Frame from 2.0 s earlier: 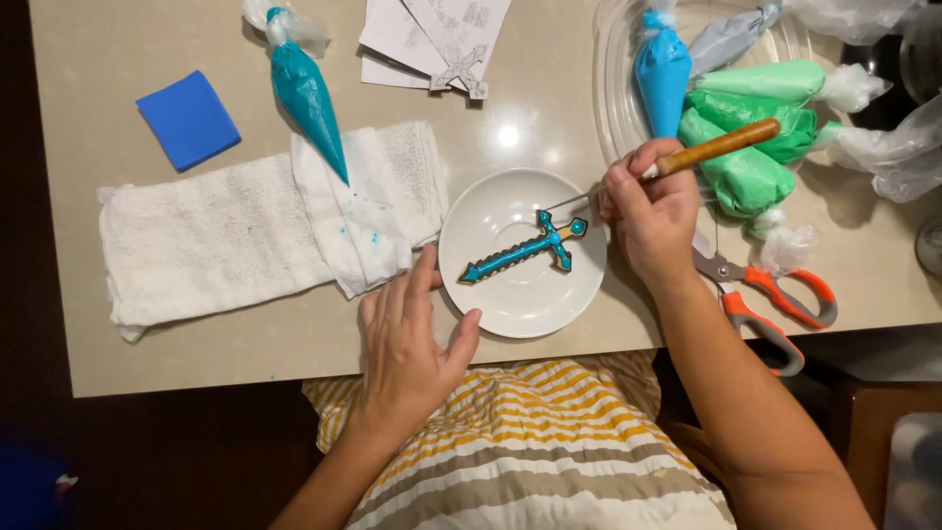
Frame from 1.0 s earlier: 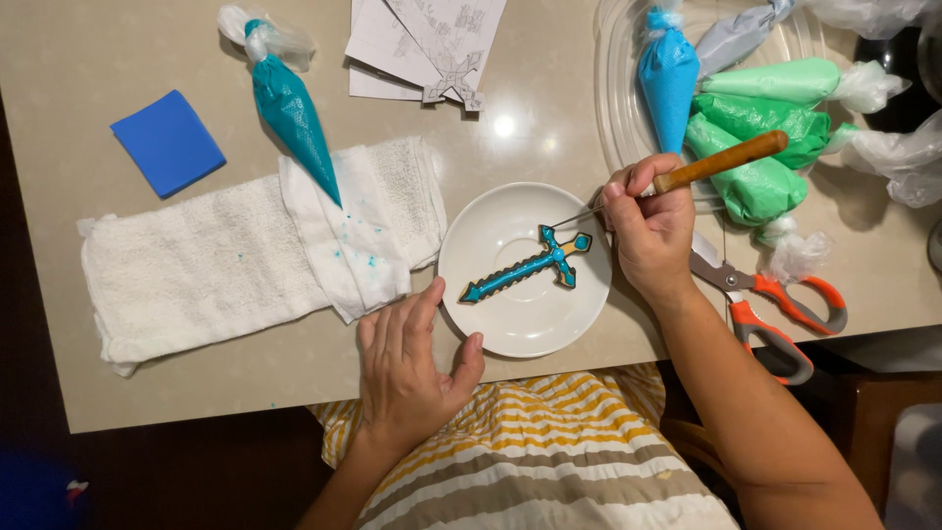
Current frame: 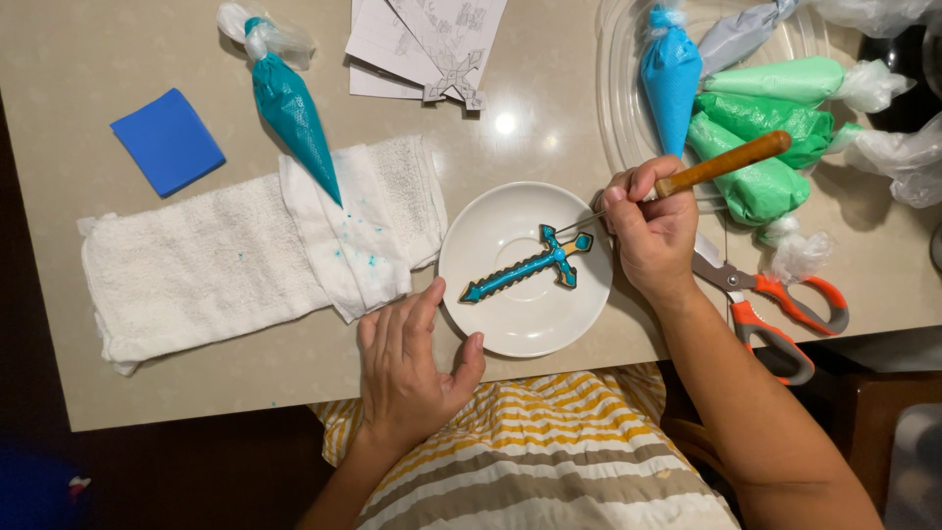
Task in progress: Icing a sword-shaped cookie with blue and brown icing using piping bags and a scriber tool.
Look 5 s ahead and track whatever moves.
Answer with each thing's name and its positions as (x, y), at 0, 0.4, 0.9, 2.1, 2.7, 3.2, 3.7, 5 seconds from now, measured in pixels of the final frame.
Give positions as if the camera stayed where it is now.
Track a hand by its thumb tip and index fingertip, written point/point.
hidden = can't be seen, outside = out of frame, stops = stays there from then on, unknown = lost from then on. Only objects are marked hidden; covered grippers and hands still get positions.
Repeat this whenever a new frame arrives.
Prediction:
wooden-handled scriber tool: (668, 185) (666, 187) (668, 185) (671, 187) (672, 187) (670, 188) (682, 184) (511, 317)
left hand: (475, 338)/(433, 278) (474, 337)/(434, 279) (475, 337)/(436, 280) (475, 336)/(436, 281) (475, 338)/(435, 280) (474, 339)/(435, 282) (475, 340)/(432, 284) (388, 324)/(359, 296)
right hand: (611, 195)/(639, 191) (610, 196)/(638, 193) (611, 192)/(639, 189) (614, 195)/(642, 192) (616, 195)/(644, 193) (613, 196)/(643, 194) (628, 188)/(656, 194) (462, 317)/(475, 305)

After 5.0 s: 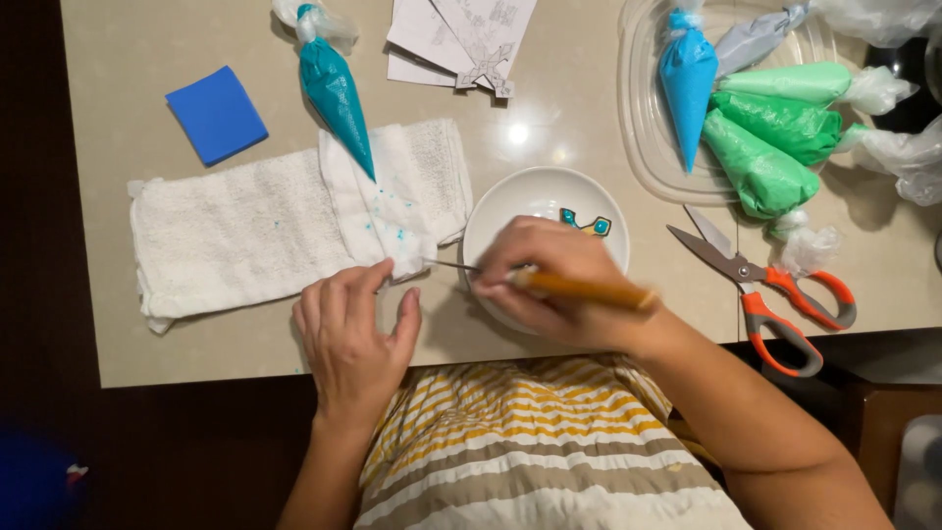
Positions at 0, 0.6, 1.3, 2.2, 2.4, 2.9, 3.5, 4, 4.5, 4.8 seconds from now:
wooden-handled scriber tool: (533, 280) (505, 356) (694, 177) (690, 179) (695, 176) (687, 181) (684, 182) (687, 183) (486, 355) (443, 352)
left hand: (410, 294)/(386, 263) (407, 277)/(392, 249) (483, 312)/(464, 274) (483, 307)/(462, 271) (482, 307)/(461, 272) (482, 307)/(461, 272) (480, 308)/(461, 272) (480, 310)/(460, 277) (389, 298)/(354, 270) (393, 285)/(371, 251)
right hand: (486, 279)/(500, 266) (477, 347)/(479, 338) (637, 186)/(666, 179) (629, 189)/(659, 182) (634, 185)/(665, 179) (630, 190)/(658, 183) (626, 191)/(654, 184) (633, 190)/(660, 183) (472, 347)/(458, 329) (437, 348)/(446, 338)

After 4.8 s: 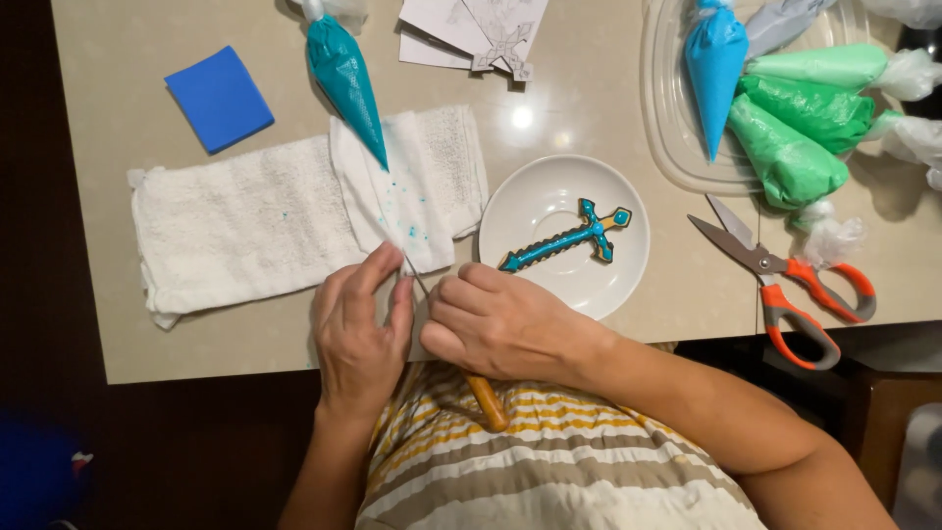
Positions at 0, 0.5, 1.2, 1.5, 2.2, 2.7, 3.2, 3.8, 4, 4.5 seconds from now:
wooden-handled scriber tool: (456, 347) (777, 194) (710, 178) stops
left hand: (406, 279)/(385, 244) (427, 294)/(373, 255) (483, 306)/(465, 271) stops
right hand: (450, 343)/(460, 334) (714, 193)/(723, 186) (639, 184)/(671, 182) stops

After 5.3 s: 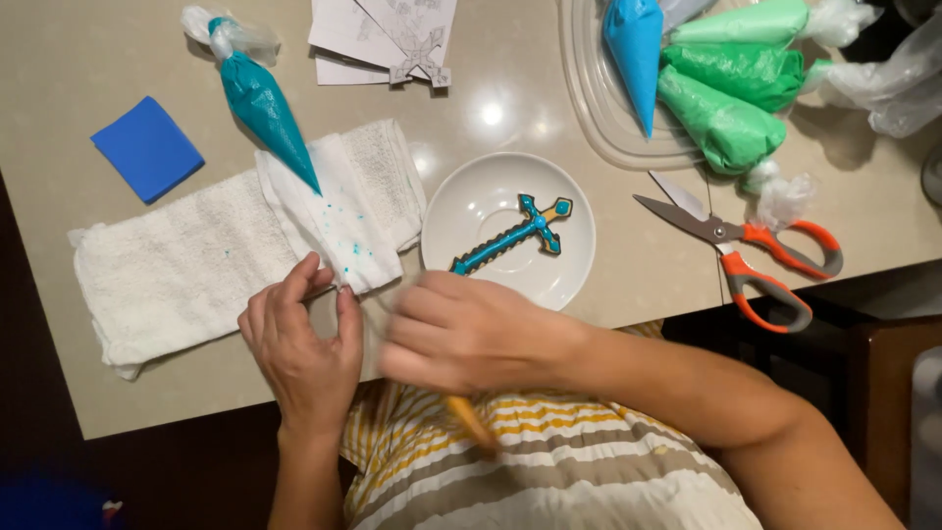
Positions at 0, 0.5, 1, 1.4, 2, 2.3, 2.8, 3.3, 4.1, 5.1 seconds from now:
wooden-handled scriber tool: (419, 365) (573, 323) (668, 294) (603, 168) (671, 200) (651, 198) (637, 210) (639, 206) (636, 212) (653, 195)
white saucer: (508, 238) (508, 238) (508, 246) (506, 243) (533, 245) stops
sword-shaped iced cookie: (514, 236) (514, 236) (510, 241) (506, 239) (527, 242) (535, 243) (534, 245) (534, 245) (533, 250) (532, 254)
left hand: (346, 293)/(311, 258) (361, 299)/(280, 268) (455, 327)/(407, 233) (446, 367)/(397, 279) (480, 349)/(488, 326) (484, 349)/(503, 314) stops
right hand: (410, 354)/(397, 334) (510, 325)/(506, 303) (639, 259)/(637, 243) (574, 151)/(563, 135) (607, 201)/(628, 187) (589, 205)/(612, 194) (575, 216)/(596, 207) (575, 210)/(597, 203) (572, 215)/(596, 210) (592, 210)/(616, 200)

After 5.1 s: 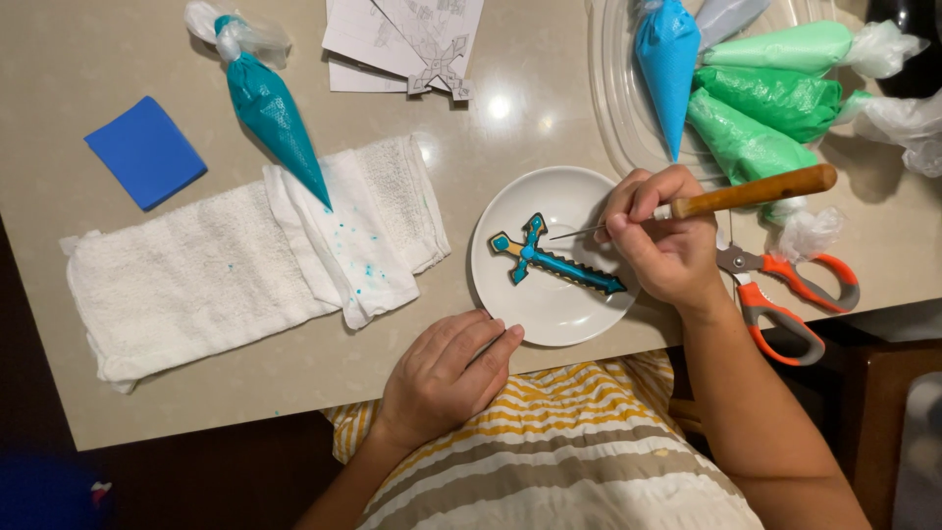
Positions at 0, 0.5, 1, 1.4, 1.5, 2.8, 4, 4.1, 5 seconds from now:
wooden-handled scriber tool: (684, 208) (665, 217) (663, 219) (666, 216) (666, 216) (661, 221) (407, 392) (402, 399) outside
sword-shaped iced cookie: (553, 262) (553, 262) (553, 262) (553, 262) (553, 262) (552, 266) (568, 278) stops
small icing-stained white cloth: (341, 246) (341, 246) (341, 246) (341, 246) (341, 246) (341, 246) (348, 256) (344, 257) (351, 265)
left hand: (501, 354)/(517, 328) (501, 355)/(517, 330) (503, 356)/(516, 331) (503, 355)/(515, 330) (502, 354)/(515, 330) (503, 356)/(515, 330) (388, 325)/(355, 305) (386, 320)/(362, 293) (388, 318)/(325, 283)
right hand: (617, 220)/(644, 211) (595, 230)/(620, 222) (593, 230)/(618, 221) (597, 227)/(622, 218) (596, 226)/(621, 217) (594, 233)/(617, 223) (398, 363)/(398, 351) (397, 368)/(402, 365) outside/(918, 242)

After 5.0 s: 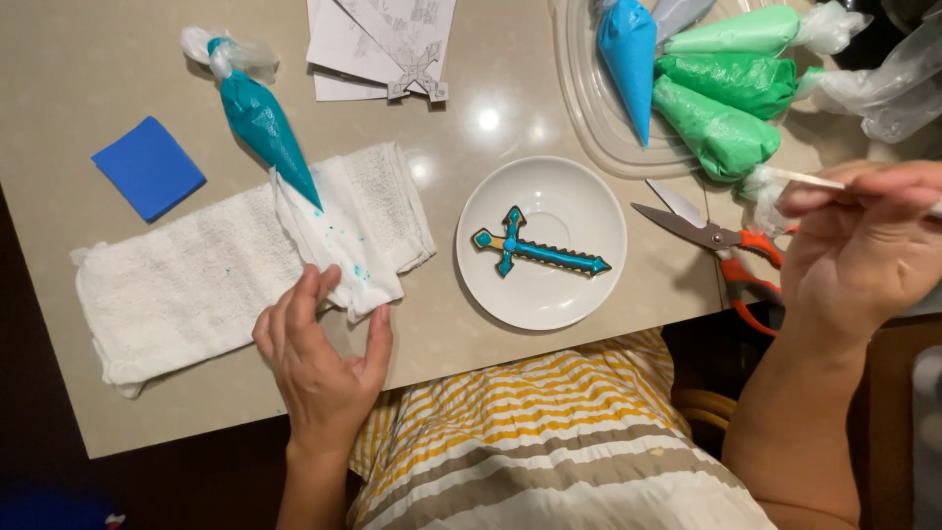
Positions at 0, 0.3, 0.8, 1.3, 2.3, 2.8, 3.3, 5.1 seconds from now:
wooden-handled scriber tool: (898, 194) (828, 278) (256, 351) (307, 232) (312, 244) (295, 226) stops
teal piping bag: (261, 121) (261, 121) (261, 121) (261, 121) (261, 121) (281, 71) (417, 29) (620, 2)
left hand: (379, 306)/(317, 270) (393, 344)/(333, 328) (278, 340)/(312, 332) (330, 236)/(317, 214) (333, 253)/(323, 215) (297, 49)/outside outside (420, 252)/(403, 178)
right hand: (897, 195)/(860, 191) (795, 302)/(775, 298) (503, 439)/(492, 376) (782, 290)/(786, 256) unknown

